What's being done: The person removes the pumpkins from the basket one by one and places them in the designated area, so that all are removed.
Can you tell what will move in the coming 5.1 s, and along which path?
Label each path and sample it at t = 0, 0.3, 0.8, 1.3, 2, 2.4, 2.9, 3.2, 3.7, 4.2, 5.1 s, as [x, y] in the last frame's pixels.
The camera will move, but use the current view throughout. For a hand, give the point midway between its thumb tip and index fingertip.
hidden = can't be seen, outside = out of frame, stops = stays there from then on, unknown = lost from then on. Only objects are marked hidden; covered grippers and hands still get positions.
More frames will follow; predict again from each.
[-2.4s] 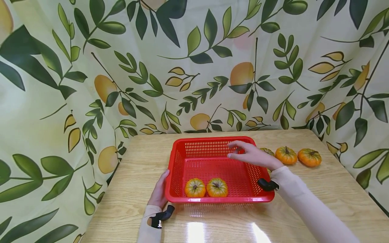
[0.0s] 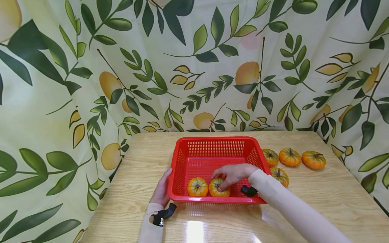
small orange pumpkin: [219, 188] [221, 186] [223, 179] [224, 170] [230, 159] [235, 154] [246, 151] [253, 150] [266, 148] [280, 148] [295, 156]
right hand: [217, 188] [218, 185] [221, 177] [223, 168] [231, 154] [235, 149] [247, 145] [255, 145] [269, 141] [285, 142] [302, 149]

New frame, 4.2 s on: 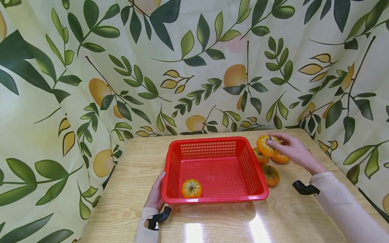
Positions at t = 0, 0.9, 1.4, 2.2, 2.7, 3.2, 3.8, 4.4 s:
small orange pumpkin: [269, 146] [283, 152] [288, 156] [292, 164] [291, 167] [290, 169] stops
right hand: [273, 139] [289, 146] [293, 150] [298, 159] [297, 162] [296, 163] stops

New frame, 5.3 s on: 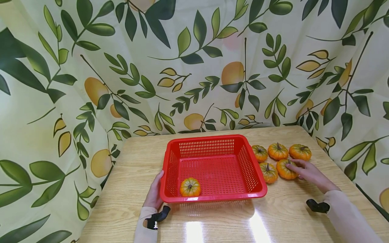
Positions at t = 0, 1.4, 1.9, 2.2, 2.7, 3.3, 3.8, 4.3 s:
right hand: [295, 163] [285, 142] [265, 137] [255, 135] [238, 136] [219, 139] [208, 145] [198, 156]

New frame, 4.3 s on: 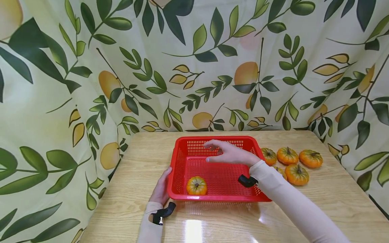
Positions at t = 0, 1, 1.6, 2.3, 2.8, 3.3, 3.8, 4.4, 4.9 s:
small orange pumpkin: [196, 187] [196, 187] [196, 187] [196, 188] [196, 188] [195, 188] [198, 189] [201, 186] [205, 179]
right hand: [207, 155] [199, 174] [194, 183] [195, 192] [195, 192] [194, 193] [197, 193] [200, 190] [204, 182]

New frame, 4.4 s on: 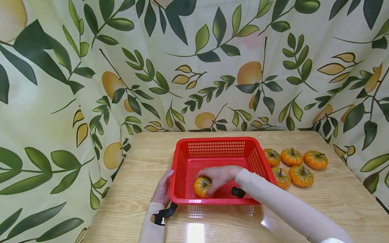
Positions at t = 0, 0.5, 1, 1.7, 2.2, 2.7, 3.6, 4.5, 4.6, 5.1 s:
small orange pumpkin: [204, 187] [208, 179] [212, 172] [224, 162] [236, 155] [247, 150] [269, 149] [300, 146] [304, 146] [322, 150]
right hand: [203, 191] [206, 183] [208, 174] [220, 163] [234, 155] [244, 148] [267, 144] [301, 140] [304, 140] [323, 143]

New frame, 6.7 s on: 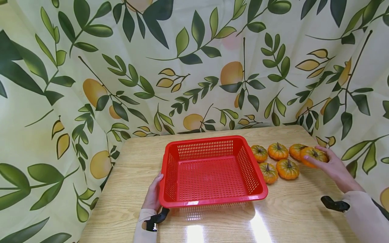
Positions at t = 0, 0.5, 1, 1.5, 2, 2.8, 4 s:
small orange pumpkin: [314, 157] [315, 161] [316, 166] [316, 169] stops
right hand: [319, 152] [321, 156] [321, 159] [321, 163] unknown

